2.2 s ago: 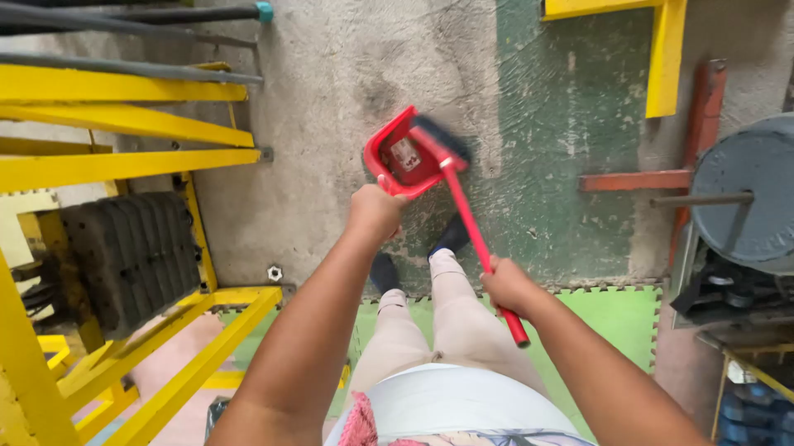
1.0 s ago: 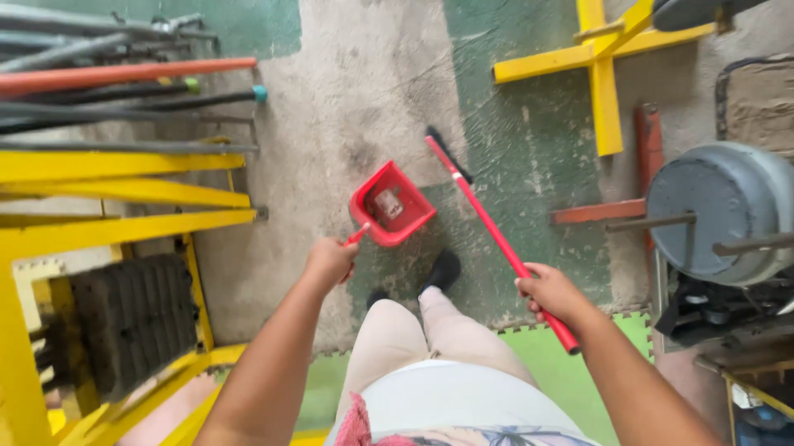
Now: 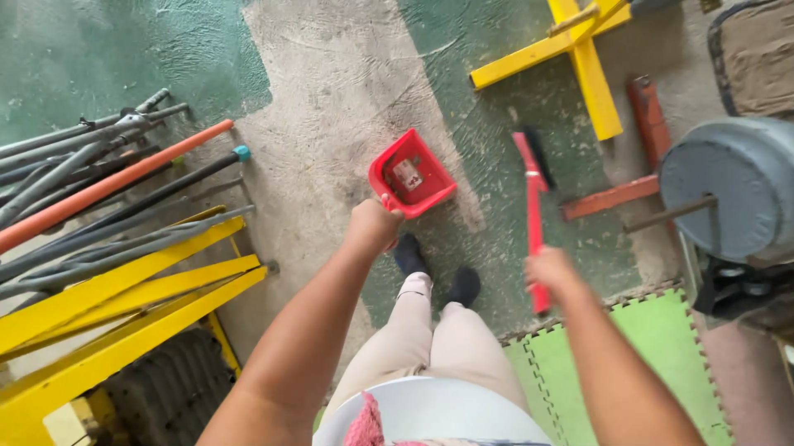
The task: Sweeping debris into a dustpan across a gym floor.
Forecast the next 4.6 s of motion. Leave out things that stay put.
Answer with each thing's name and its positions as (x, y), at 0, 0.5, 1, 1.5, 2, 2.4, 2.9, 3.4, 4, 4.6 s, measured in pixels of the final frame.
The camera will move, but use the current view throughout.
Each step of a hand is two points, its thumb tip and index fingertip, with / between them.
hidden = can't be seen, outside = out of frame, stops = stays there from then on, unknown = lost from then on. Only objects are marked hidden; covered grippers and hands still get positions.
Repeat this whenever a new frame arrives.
red long-handled dustpan: (411, 176) (391, 168) (393, 160) (397, 160) (415, 134) (420, 127) (415, 130) (410, 125) (371, 160) (369, 163)
red broom with black bristles: (535, 217) (517, 211) (458, 219) (563, 208) (529, 175) (572, 140) (550, 183) (481, 194) (565, 173) (519, 181)
left hand: (400, 214)/(388, 227) (394, 207)/(386, 225) (387, 210)/(379, 225) (384, 203)/(377, 221) (405, 182)/(394, 202) (418, 178)/(407, 195) (410, 178)/(403, 193) (412, 171)/(404, 190) (365, 208)/(357, 223) (362, 214)/(356, 226)
right hand: (526, 260)/(527, 260) (547, 265)/(551, 246) (471, 268)/(471, 258) (573, 247)/(571, 244) (547, 221)/(542, 209) (572, 182)/(571, 182) (578, 226)/(577, 211) (495, 240)/(505, 218) (574, 203)/(572, 209) (551, 225)/(546, 209)

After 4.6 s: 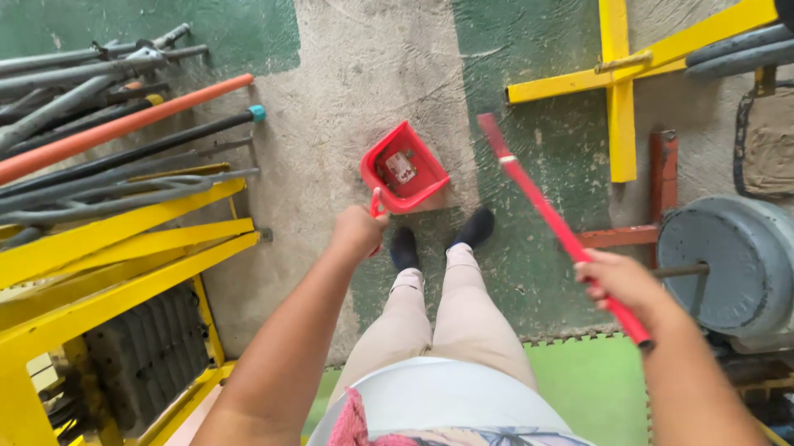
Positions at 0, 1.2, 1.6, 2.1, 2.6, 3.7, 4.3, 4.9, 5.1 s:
red long-handled dustpan: (403, 168) (366, 182) (361, 173) (325, 169) (312, 173) (311, 206) (294, 224) (291, 225) (289, 215)
red broom with black bristles: (551, 218) (520, 212) (479, 200) (437, 180) (483, 111) (475, 72) (405, 117) (402, 194) (393, 155)
left hand: (386, 220)/(376, 231) (347, 234)/(343, 246) (335, 229)/(331, 241) (318, 219)/(318, 230) (317, 218)/(318, 228) (322, 264)/(326, 271) (315, 275)/(318, 281) (320, 269)/(326, 278) (314, 277)/(319, 282)
right hand: (576, 271)/(571, 252) (520, 252)/(518, 255) (513, 239)/(509, 223) (451, 227)/(453, 222) (515, 147)/(512, 137) (499, 105)/(501, 104) (458, 132)/(457, 128) (452, 206)/(448, 195) (441, 159)/(435, 151)

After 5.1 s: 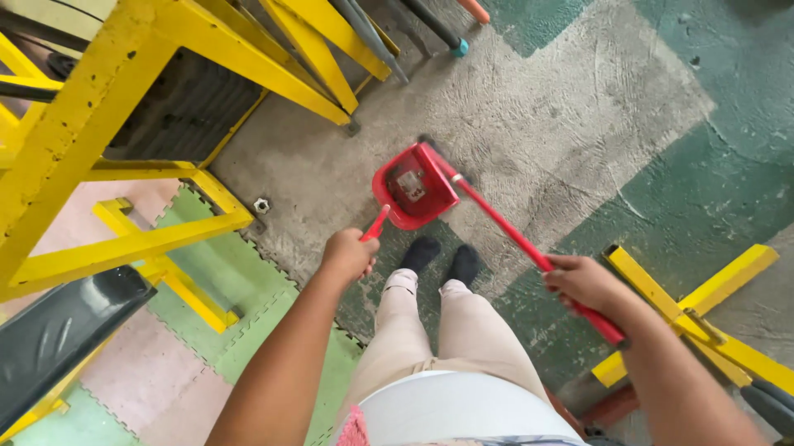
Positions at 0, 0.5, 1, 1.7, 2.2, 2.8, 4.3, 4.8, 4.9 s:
red long-handled dustpan: (413, 187) (411, 168) (406, 171) (386, 175) (368, 186) (322, 203) (289, 194) (291, 204) (297, 201)
red broom with black bristles: (514, 234) (551, 143) (509, 216) (469, 225) (498, 195) (412, 208) (463, 156) (394, 225) (415, 216)
left hand: (376, 242)/(373, 249) (388, 228)/(385, 236) (394, 224)/(389, 232) (387, 231)/(386, 240) (376, 243)/(375, 254) (310, 238)/(310, 257) (300, 223)/(305, 235) (300, 239)/(302, 250) (302, 245)/(303, 257)
right hand: (545, 277)/(539, 264) (550, 189)/(552, 187) (548, 257)/(539, 241) (497, 268)/(496, 262) (528, 255)/(529, 252) (444, 266)/(444, 252) (486, 201)/(488, 203) (434, 263)/(433, 257) (458, 253)/(455, 242)

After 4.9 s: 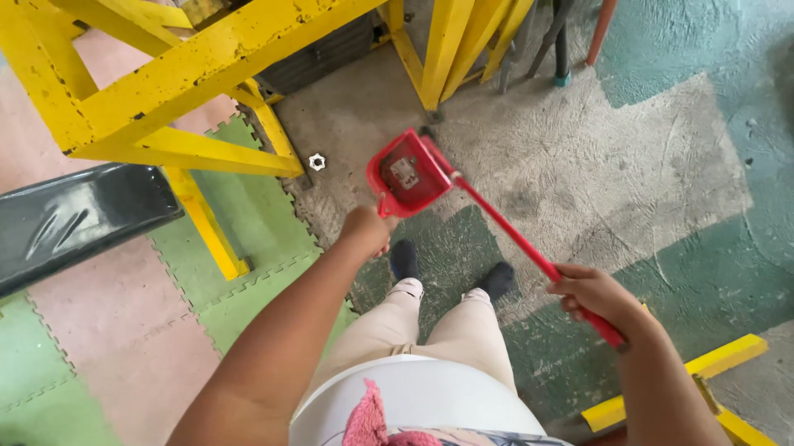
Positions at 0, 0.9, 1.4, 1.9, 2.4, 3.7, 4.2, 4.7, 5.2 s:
red long-handled dustpan: (408, 175) (406, 181) (383, 178) (373, 188) (362, 189) (341, 231) (323, 254) (301, 250) (289, 235)
red broom with black bristles: (514, 235) (544, 206) (506, 211) (544, 171) (466, 207) (475, 214) (441, 240) (390, 228) (349, 180)
left hand: (395, 221)/(390, 233) (388, 224)/(383, 231) (372, 214)/(373, 225) (373, 220)/(376, 238) (372, 216)/(375, 230) (344, 273)/(347, 290) (324, 282)/(325, 305) (310, 265)/(321, 274) (309, 257)/(318, 262)
right hand: (550, 288)/(544, 275) (580, 266)/(573, 258) (520, 263)/(521, 257) (564, 219)/(563, 217) (506, 253)/(501, 244) (523, 257)/(516, 248) (487, 288)/(483, 274) (421, 273)/(425, 261) (385, 214)/(389, 206)

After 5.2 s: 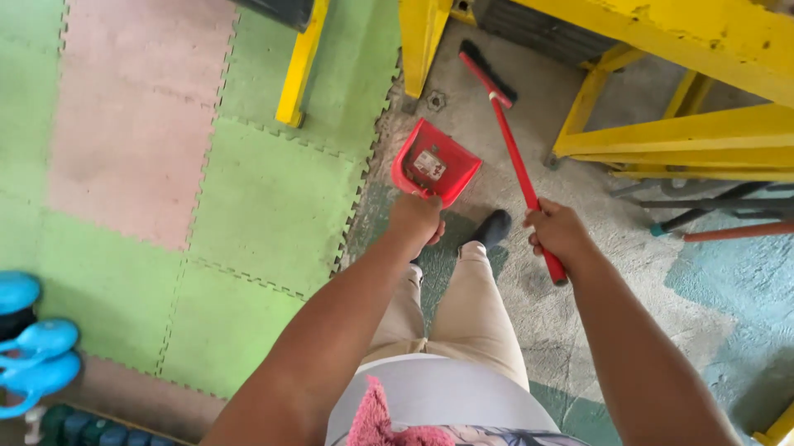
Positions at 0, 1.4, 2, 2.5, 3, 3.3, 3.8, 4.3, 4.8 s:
red long-handled dustpan: (434, 165) (446, 162) (428, 171) (419, 170) (412, 172) (424, 175) (419, 175) (433, 172) (438, 163)
red broom with black bristles: (517, 161) (533, 173) (571, 171) (543, 216) (484, 243) (564, 225) (499, 250) (521, 235) (540, 203)
left hand: (437, 198)/(438, 207) (442, 202)/(444, 218) (420, 206)/(421, 218) (429, 209)/(428, 229) (425, 211)/(423, 224) (414, 219)/(408, 233) (423, 224)/(416, 242) (427, 219)/(422, 229) (433, 206)/(430, 212)
right hand: (528, 215)/(527, 208) (544, 228)/(545, 228) (580, 223)/(577, 215) (577, 272)/(575, 254) (507, 297)/(501, 291) (594, 283)/(588, 268) (531, 298)/(522, 283) (528, 283)/(526, 278) (554, 259)/(550, 243)

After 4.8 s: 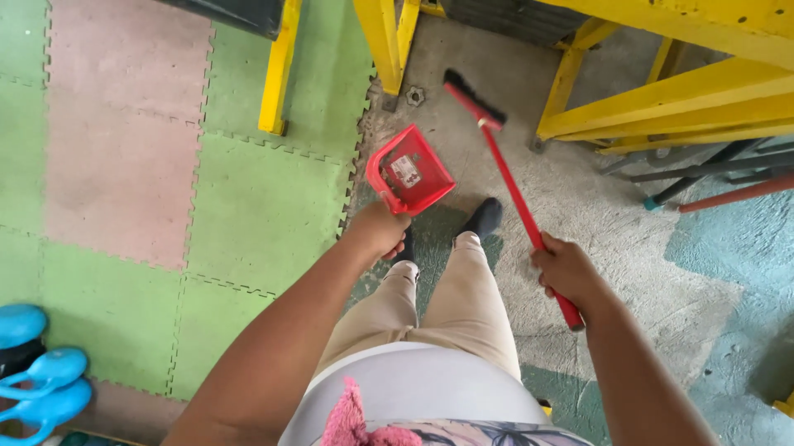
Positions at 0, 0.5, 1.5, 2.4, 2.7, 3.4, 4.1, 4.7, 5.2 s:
red long-handled dustpan: (408, 172) (440, 152) (467, 155) (456, 158) (433, 168) (378, 179) (376, 180) (379, 179) (410, 186)
red broom with black bristles: (517, 201) (524, 136) (539, 151) (534, 221) (556, 178) (520, 198) (504, 214) (453, 243) (565, 253)
left hand: (408, 215)/(405, 222) (435, 207)/(433, 223) (457, 210)/(456, 222) (448, 207)/(447, 216) (388, 211)/(384, 225) (364, 216)/(359, 233) (365, 216)/(360, 232) (364, 215)/(359, 233) (396, 227)/(392, 236)
right hand: (535, 256)/(531, 240) (531, 181)/(538, 166) (546, 204)/(542, 202) (562, 266)/(553, 253) (576, 237)/(571, 224) (540, 249)/(532, 240) (535, 258)/(531, 247) (474, 282)/(469, 280) (561, 287)/(561, 293)

